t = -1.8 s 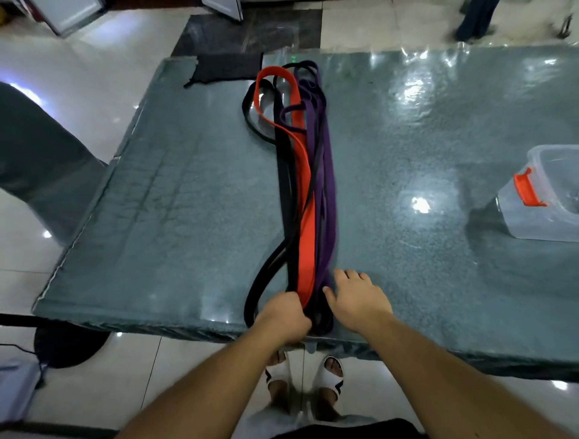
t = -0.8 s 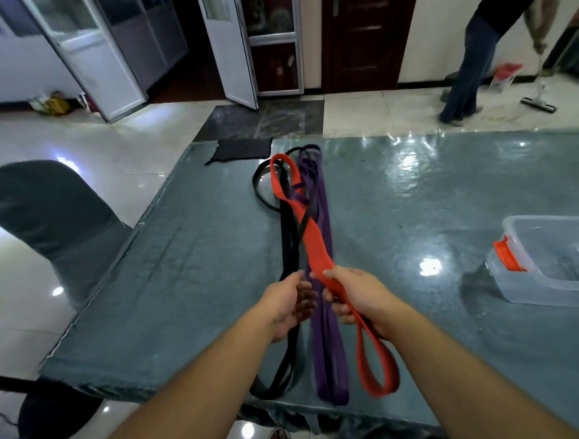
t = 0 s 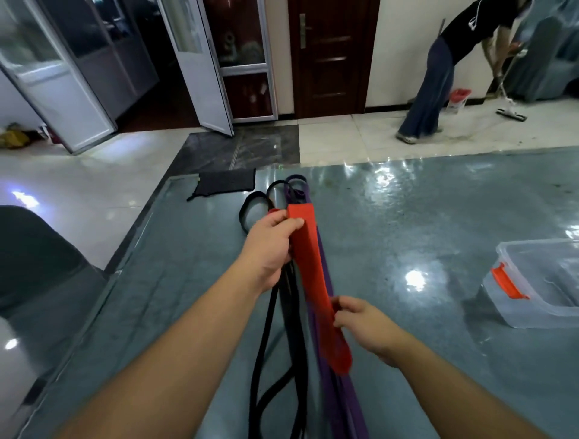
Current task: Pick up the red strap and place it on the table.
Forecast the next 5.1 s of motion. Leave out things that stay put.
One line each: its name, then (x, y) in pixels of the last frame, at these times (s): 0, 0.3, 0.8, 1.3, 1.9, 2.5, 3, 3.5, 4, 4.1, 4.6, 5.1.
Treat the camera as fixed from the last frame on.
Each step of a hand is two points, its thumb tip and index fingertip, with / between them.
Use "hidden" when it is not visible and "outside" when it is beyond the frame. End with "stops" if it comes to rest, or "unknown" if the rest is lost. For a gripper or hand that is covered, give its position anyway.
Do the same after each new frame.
red resistance strap: (306, 244) (301, 225) (295, 219) (308, 230) (352, 233) (397, 289) (517, 353) outside outside outside outside outside
left hand: (300, 223)/(309, 219) (307, 196)/(318, 190) (291, 176)/(301, 162) (316, 192)/(305, 186) (330, 271)/(339, 253) (425, 277)/(430, 269) outside outside outside outside outside outside
right hand: (333, 322)/(317, 311) (319, 239)/(328, 204) (317, 181)/(309, 191) (314, 209)/(305, 188) (372, 174)/(365, 175) (504, 244)/(492, 268) (576, 360)/outside outside outside outside outside outside

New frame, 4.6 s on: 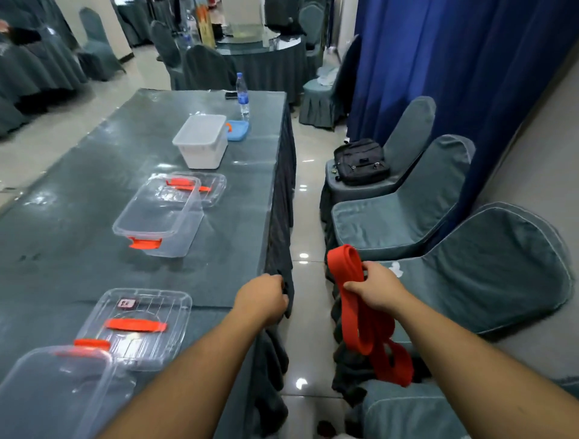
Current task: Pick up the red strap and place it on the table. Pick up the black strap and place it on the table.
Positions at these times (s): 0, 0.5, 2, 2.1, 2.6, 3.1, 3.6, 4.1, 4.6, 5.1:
red resistance strap: (362, 315) (349, 258) (290, 174) (284, 172) (257, 163) (254, 175) (244, 175) (244, 175) (244, 175) hidden
left hand: (282, 292)/(278, 288) (292, 217)/(288, 219) (238, 150)/(234, 155) (236, 149)/(233, 154) (237, 155)/(233, 161) (239, 163)/(234, 169) (236, 158)/(230, 162) (227, 183)/(223, 191) (231, 258)/(227, 269) (281, 352)/(283, 366)
right hand: (344, 286)/(351, 277) (335, 213)/(341, 210) (267, 134)/(263, 132) (263, 132)/(259, 131) (243, 135)/(237, 139) (244, 152)/(230, 150) (245, 151)/(228, 150) (234, 170)/(219, 176) (227, 230)/(214, 242) (241, 325)/(228, 346)

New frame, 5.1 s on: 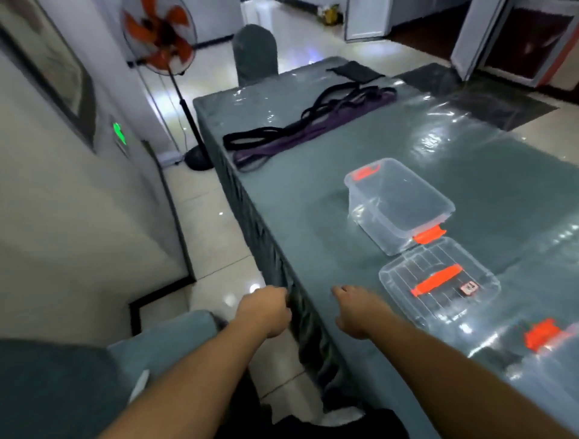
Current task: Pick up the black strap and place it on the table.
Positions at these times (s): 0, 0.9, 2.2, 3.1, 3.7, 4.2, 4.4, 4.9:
black resistance strap: (303, 119) (303, 119) (303, 119) (303, 119) (285, 120) (289, 109) (276, 121) (282, 101)
left hand: (286, 306)/(282, 304) (205, 218)/(203, 217) (224, 129)/(224, 133) (235, 147)/(247, 130) (238, 122)/(238, 123) (257, 87)/(258, 104) (271, 80)/(270, 98) (269, 59)/(266, 59)
right hand: (340, 314)/(338, 296) (248, 209)/(250, 201) (256, 141)/(263, 138) (249, 139)/(261, 144) (260, 109)/(254, 121) (258, 89)/(255, 88) (248, 95)/(253, 101) (252, 84)/(270, 88)

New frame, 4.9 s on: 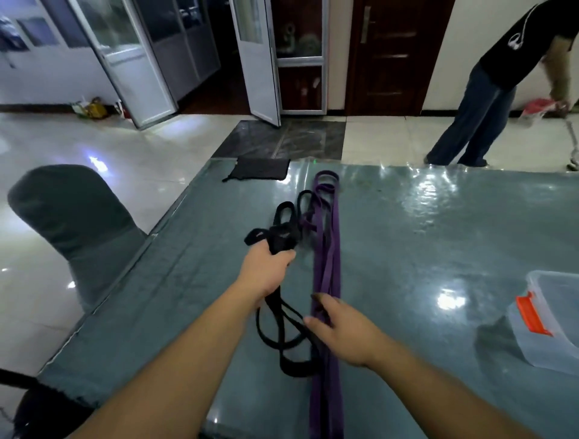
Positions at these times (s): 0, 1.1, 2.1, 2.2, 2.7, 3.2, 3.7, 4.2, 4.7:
black resistance strap: (279, 276) (274, 242) (357, 173) (367, 179) (349, 246) (340, 273) (375, 308) (439, 379) outside
left hand: (292, 252)/(288, 257) (260, 116)/(259, 120) (330, 275)/(332, 278) (316, 269)/(320, 278) (303, 242)/(308, 239) (347, 238)/(356, 236) (379, 259)/(385, 261) (377, 313)/(383, 319) (495, 396)/(481, 399)
right hand: (303, 319)/(312, 292) (246, 211)/(248, 194) (351, 63)/(352, 64) (373, 80)/(376, 78) (375, 222)/(375, 218) (338, 283)/(349, 240) (374, 294)/(380, 274) (430, 370)/(437, 355) outside

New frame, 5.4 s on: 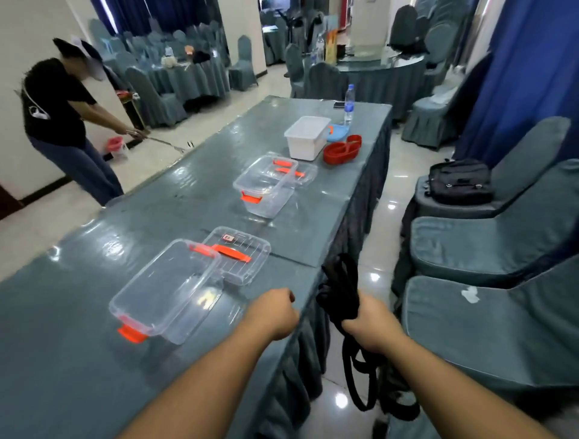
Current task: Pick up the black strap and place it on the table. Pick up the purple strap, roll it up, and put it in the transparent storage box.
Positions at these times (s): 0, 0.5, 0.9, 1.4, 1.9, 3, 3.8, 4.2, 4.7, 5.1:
black resistance strap: (355, 330) (366, 253) (347, 210) (335, 184) (311, 178) (302, 191) (293, 188) hidden hidden hidden
left hand: (292, 307)/(291, 296) (319, 256)/(317, 255) (306, 240)/(305, 240) (297, 213)/(294, 216) (291, 216)/(282, 219) (282, 236)/(274, 238) (261, 267)/(251, 277) (262, 331)/(252, 348) outside outside
right hand: (344, 323)/(347, 310) (358, 251)/(364, 245) (341, 210)/(343, 203) (327, 190)/(327, 184) (310, 185)/(303, 185) (313, 215)/(286, 193) (264, 236)/(250, 238) (245, 293)/(229, 298) outside outside

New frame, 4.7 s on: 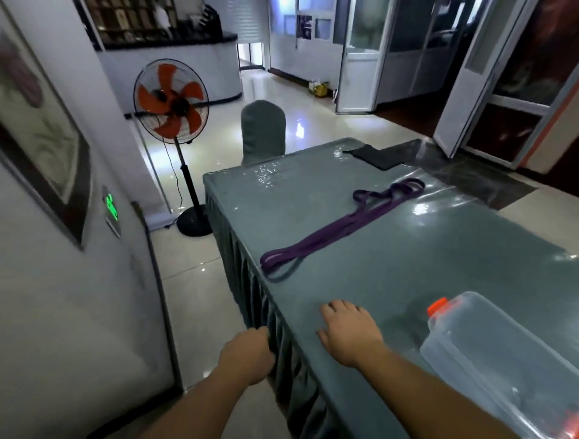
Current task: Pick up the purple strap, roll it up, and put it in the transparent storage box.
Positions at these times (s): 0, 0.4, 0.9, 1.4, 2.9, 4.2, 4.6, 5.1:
purple resistance strap: (346, 224) (346, 224) (346, 224) (346, 224) (338, 230) (339, 212) (369, 154) (350, 164)
left hand: (271, 349)/(267, 343) (217, 328)/(214, 321) (210, 265)/(207, 261) (221, 227)/(222, 226) (281, 252)/(286, 256) (332, 183)/(331, 184) (337, 111)/(339, 111) (350, 55)/(347, 50)
right hand: (318, 327)/(325, 311) (260, 283)/(267, 271) (242, 260)/(249, 256) (256, 237)/(262, 236) (292, 244)/(292, 253) (300, 216)/(324, 222) (349, 120)/(359, 124) (312, 97)/(327, 111)

